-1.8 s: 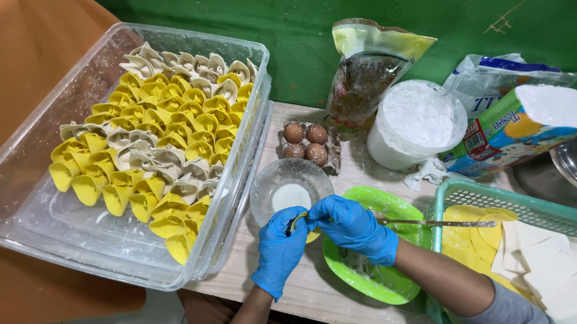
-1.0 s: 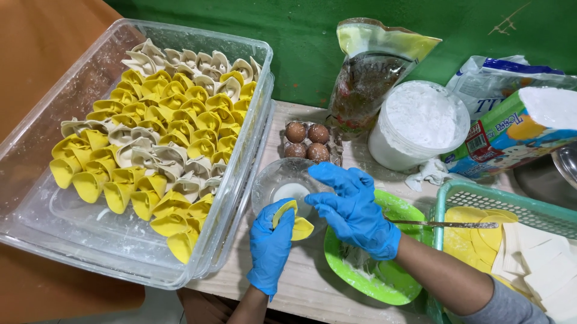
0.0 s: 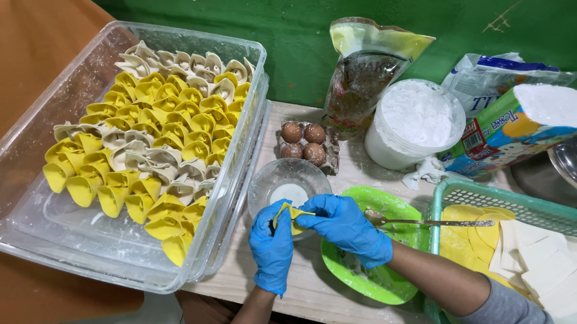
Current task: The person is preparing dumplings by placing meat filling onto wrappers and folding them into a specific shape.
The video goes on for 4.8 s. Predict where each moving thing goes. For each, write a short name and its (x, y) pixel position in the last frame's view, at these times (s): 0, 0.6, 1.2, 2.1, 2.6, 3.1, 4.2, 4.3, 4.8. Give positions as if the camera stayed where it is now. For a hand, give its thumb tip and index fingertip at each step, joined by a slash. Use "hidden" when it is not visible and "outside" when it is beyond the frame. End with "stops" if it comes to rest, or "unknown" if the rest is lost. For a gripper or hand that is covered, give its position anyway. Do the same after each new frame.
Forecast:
folded yellow dumpling: (293, 217) (294, 222) (302, 228) (303, 226) (303, 222) (306, 199) (164, 226) (164, 221) (168, 219)
left hand: (287, 214)/(283, 204) (296, 218)/(298, 207) (303, 224)/(306, 211) (304, 222)/(309, 212) (304, 219)/(306, 206) (235, 321)/(250, 312) (148, 259)/(150, 238) (150, 259)/(147, 244) (145, 251)/(151, 242)
right hand: (299, 219)/(300, 212) (304, 221)/(305, 218) (310, 226)/(303, 213) (309, 220)/(314, 220) (315, 217)/(310, 216) (312, 189)/(313, 191) (181, 223)/(186, 222) (159, 232)/(187, 220) (202, 218)/(200, 220)

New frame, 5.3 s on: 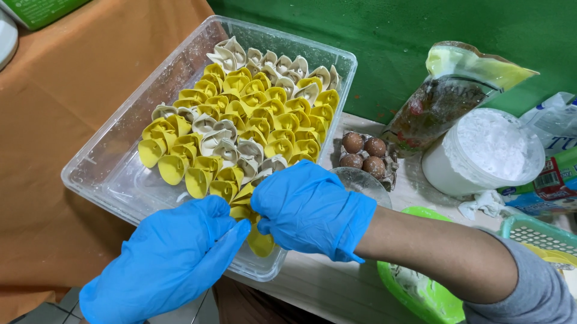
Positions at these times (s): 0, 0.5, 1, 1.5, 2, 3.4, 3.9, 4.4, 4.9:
long metal spoon: (512, 257) (512, 257) (512, 257) (512, 257) (448, 244) (506, 322) (505, 319) (482, 276) (477, 264)
left hand: (239, 233)/(226, 237) (241, 231)/(247, 207) (242, 231)/(250, 208) unknown
right hand: (268, 220)/(286, 220) (266, 224)/(267, 220) (303, 195)/(272, 185) (495, 232)/(487, 206) (454, 242)/(456, 243) (439, 290)/(433, 276) (433, 298)/(426, 283) (435, 291)/(427, 283) (446, 276)/(445, 283)

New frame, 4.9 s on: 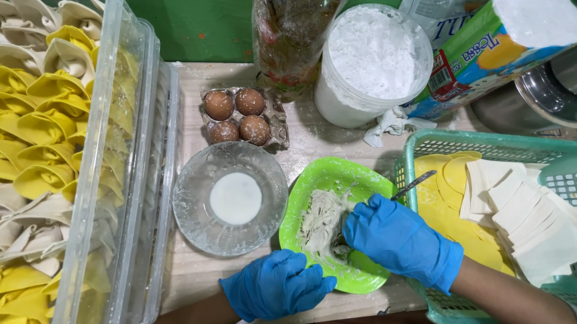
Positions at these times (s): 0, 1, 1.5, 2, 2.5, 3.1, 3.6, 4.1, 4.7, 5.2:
long metal spoon: (389, 202) (374, 214) (380, 205) (380, 205) (380, 205) (380, 205) (360, 221) (398, 203) (390, 224) (393, 222)
round yellow dumpling wrapper: hidden hidden hidden hidden hidden (292, 261) (278, 230) (285, 229) (294, 237) (299, 236)
dollop of meat filling: hidden (353, 276) (354, 253) (354, 253) (354, 253) (351, 250) (349, 248) (325, 204) (318, 225) (316, 227)
left hand: (324, 282)/(330, 282) (323, 281)/(326, 283) (316, 290)/(327, 286) (311, 270)/(292, 283) (297, 272)/(283, 263) (322, 256)/(321, 232) (278, 227)/(287, 203) (262, 220)/(279, 196) (286, 233)/(290, 201) (296, 255)/(321, 254)
right hand: (365, 225)/(365, 233) (361, 244)/(370, 249) (394, 217)/(386, 196) (441, 219)/(440, 206) (430, 221)/(423, 211) (303, 240)/(309, 255) (362, 200)/(366, 212) (383, 187)/(361, 182) (334, 222)/(332, 215) (324, 227)/(328, 208)

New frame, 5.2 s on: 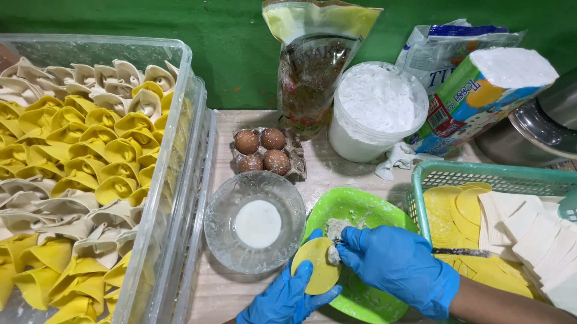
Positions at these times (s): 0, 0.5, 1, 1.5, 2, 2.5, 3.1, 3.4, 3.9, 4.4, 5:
long metal spoon: (408, 248) (405, 251) (409, 251) (412, 251) (423, 248) (439, 257) (433, 253) (426, 255) (425, 257) (420, 252) (414, 251)
round yellow dumpling wrapper: (316, 265) (316, 267) (318, 265) (317, 267) (318, 267) (319, 267) (315, 274) (315, 277) (315, 276) (319, 281) (324, 296)
dollop of meat filling: (333, 256) (330, 259) (327, 255) (328, 256) (330, 256) (333, 257) (326, 262) (321, 268) (325, 265) (329, 271) (334, 284)
left hand: (314, 287)/(339, 282) (315, 294)/(336, 293) (311, 290)/(335, 291) (307, 261)/(322, 244) (309, 262)/(325, 249) (309, 261)/(324, 250) (317, 278)/(320, 239) (322, 282)/(324, 241) (320, 280)/(325, 242) (323, 287)/(328, 255) (328, 299)/(343, 269)
right hand: (340, 254)/(344, 237) (334, 253)/(356, 260) (329, 253)/(360, 257) (332, 253)/(363, 255) (336, 254)/(366, 247) (343, 249)/(374, 251) (336, 252)/(370, 248) (326, 266)/(365, 254) (328, 252)/(364, 253) (326, 259)/(363, 255) (325, 263)/(364, 257)

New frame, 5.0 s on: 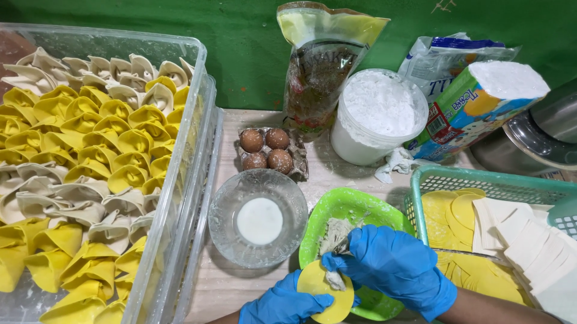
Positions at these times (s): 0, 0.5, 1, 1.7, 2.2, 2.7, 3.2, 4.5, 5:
long metal spoon: (415, 248) (413, 253) (407, 248) (405, 244) (417, 237) (429, 240) (420, 219) stops
round yellow dumpling wrapper: (325, 292) (318, 274) (323, 288) (315, 291) (311, 268) (277, 241) (259, 225) (271, 234) (283, 241)
dollop of meat filling: (334, 280) (328, 271) (331, 277) (325, 284) (315, 254) (274, 227) (256, 210) (272, 221) (286, 229)
left hand: (330, 294)/(344, 266) (324, 279)/(324, 240) (333, 283)/(339, 263) (327, 281)/(334, 270) (286, 244)/(318, 239) (248, 235)/(255, 203) (233, 222)/(245, 196) (241, 219)/(267, 201) (260, 219)/(278, 203)
right hand: (327, 259)/(365, 254) (331, 261)/(362, 259) (328, 259)/(361, 254) (327, 260)/(352, 249) (388, 226)/(378, 219) (353, 208)/(342, 194) (292, 218)/(301, 224) (301, 223)/(273, 219) (292, 215)/(281, 210)

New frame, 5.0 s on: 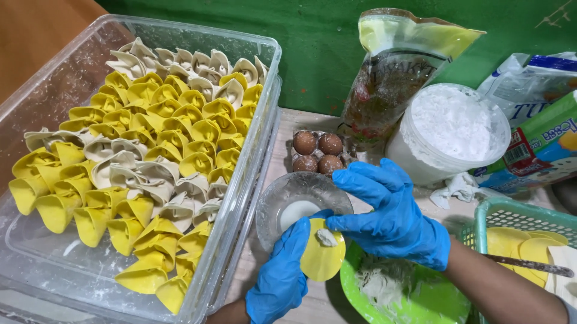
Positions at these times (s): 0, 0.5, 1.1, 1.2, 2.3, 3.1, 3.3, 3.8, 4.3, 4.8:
round yellow dumpling wrapper: (322, 249) (315, 225) (321, 233) (321, 233) (324, 233) (326, 241) (318, 234) (328, 250) (317, 237) (319, 237)
left hand: (302, 223)/(321, 209) (302, 224)/(311, 206) (318, 235)/(324, 212) (320, 235)/(327, 213) (325, 240)/(321, 221) (331, 242)/(332, 226) (319, 235)/(318, 218) (335, 246)/(334, 235) (315, 236)/(308, 216) (313, 236)/(308, 219)
right hand: (336, 225)/(327, 219) (341, 231)/(338, 231) (340, 219)/(343, 244) (341, 220)/(328, 212) (328, 233)/(326, 225) (332, 237)/(330, 206) (343, 227)/(333, 202) (332, 237)/(336, 241) (329, 237)/(325, 217) (331, 239)/(324, 218)

